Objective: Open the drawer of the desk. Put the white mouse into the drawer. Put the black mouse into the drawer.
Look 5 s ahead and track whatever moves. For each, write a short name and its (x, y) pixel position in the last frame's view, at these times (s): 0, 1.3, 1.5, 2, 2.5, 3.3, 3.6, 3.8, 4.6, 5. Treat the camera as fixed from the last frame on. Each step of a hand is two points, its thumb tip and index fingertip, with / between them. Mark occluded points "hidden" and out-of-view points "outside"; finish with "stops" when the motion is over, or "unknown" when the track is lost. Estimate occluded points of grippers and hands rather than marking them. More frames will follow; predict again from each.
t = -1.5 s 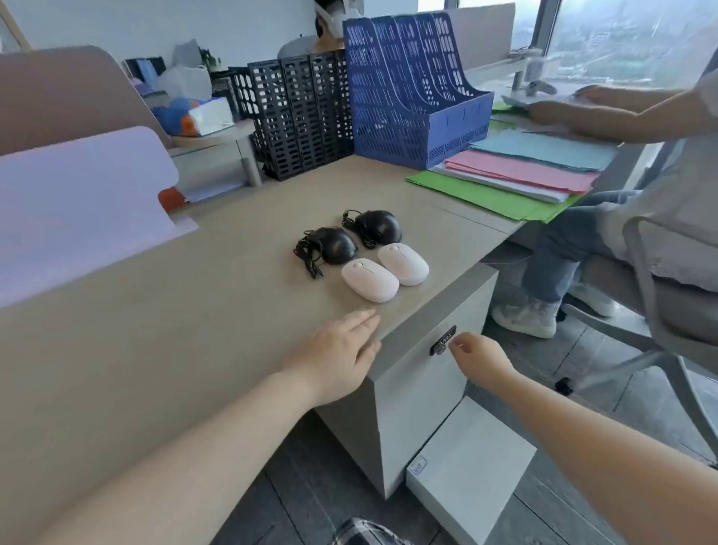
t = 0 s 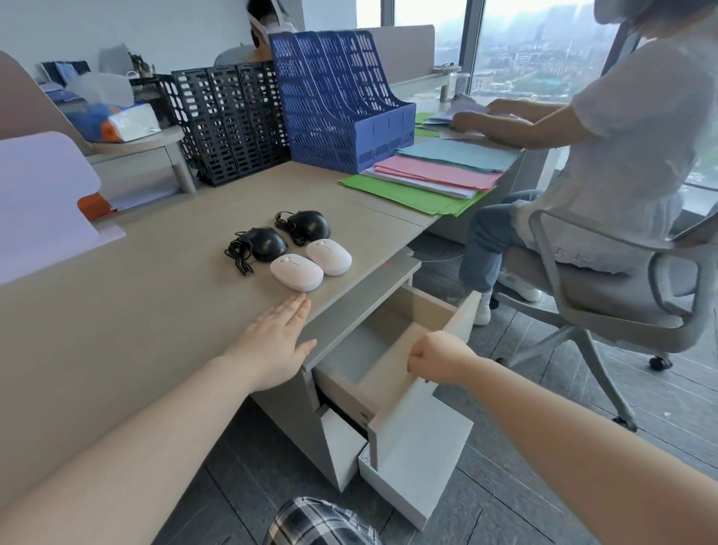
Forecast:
beige desk drawer: (395, 362) (442, 399) stops
white wireless mouse: (296, 272) (296, 272) (301, 271) (306, 274) (375, 308) (393, 358) (398, 371) (399, 367) (384, 368) (384, 368)
white wireless mouse: (329, 256) (329, 256) (329, 256) (330, 254) (420, 307) (403, 349) stops
left hand: (315, 334)/(307, 292) (312, 286)/(293, 271) (328, 283)/(291, 261) (338, 284)/(277, 250) (405, 325)/(342, 269) (412, 382)/(373, 336) (415, 389)/(372, 341) (410, 370)/(375, 337) (290, 255)/(254, 220) (288, 253)/(276, 223)
right hand: (418, 359)/(424, 372) (400, 318)/(403, 331) (358, 253)/(358, 245) (326, 267)/(340, 246) (423, 329)/(426, 305) (402, 364)/(411, 347) (400, 360)/(408, 344) (399, 352)/(408, 338) (300, 242)/(312, 210) (296, 235)/(304, 217)

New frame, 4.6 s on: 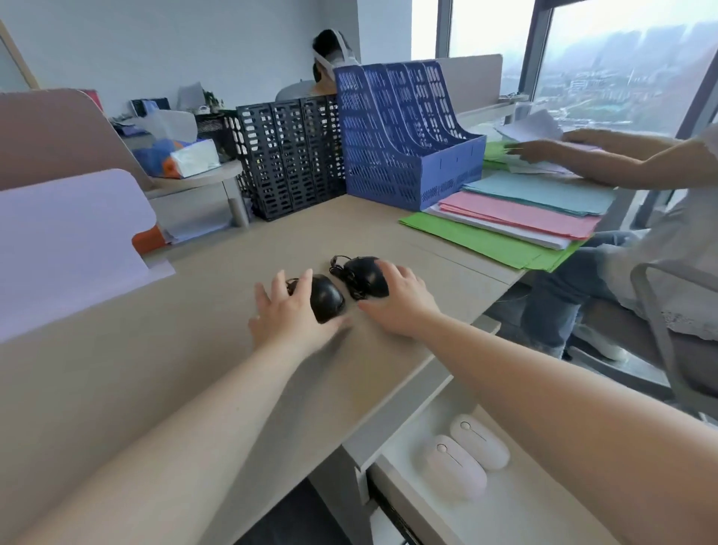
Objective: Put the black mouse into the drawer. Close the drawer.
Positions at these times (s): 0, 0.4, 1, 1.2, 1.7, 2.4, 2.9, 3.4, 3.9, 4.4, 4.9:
beige desk drawer: (505, 489) (505, 489) (505, 489) (505, 489) (505, 489) (505, 489) (505, 489) (505, 495) (456, 452) (432, 426) (431, 431)
black wired mouse: (321, 298) (324, 291) (412, 350) (487, 400) (508, 502) (519, 533) outside outside outside hidden hidden
black wired mouse: (366, 276) (360, 274) (489, 332) (574, 399) (615, 512) outside outside outside outside hidden hidden
left hand: (348, 316)/(309, 270) (344, 309)/(332, 273) (425, 379)/(433, 338) (484, 426)/(503, 380) (521, 535)/(530, 492) outside/(532, 524) (550, 512)/(529, 478) (450, 381)/(431, 368) (411, 346)/(374, 320) (410, 341)/(377, 312) (398, 343)/(373, 320)
right hand: (360, 299)/(375, 260) (354, 288)/(364, 265) (478, 343)/(473, 311) (545, 392)/(533, 356) (571, 494)/(556, 458) (572, 541)/(546, 487) (696, 518)/(668, 472) (638, 474)/(627, 439) (530, 406)/(524, 374) (470, 403)/(450, 394) (466, 395)/(456, 394)

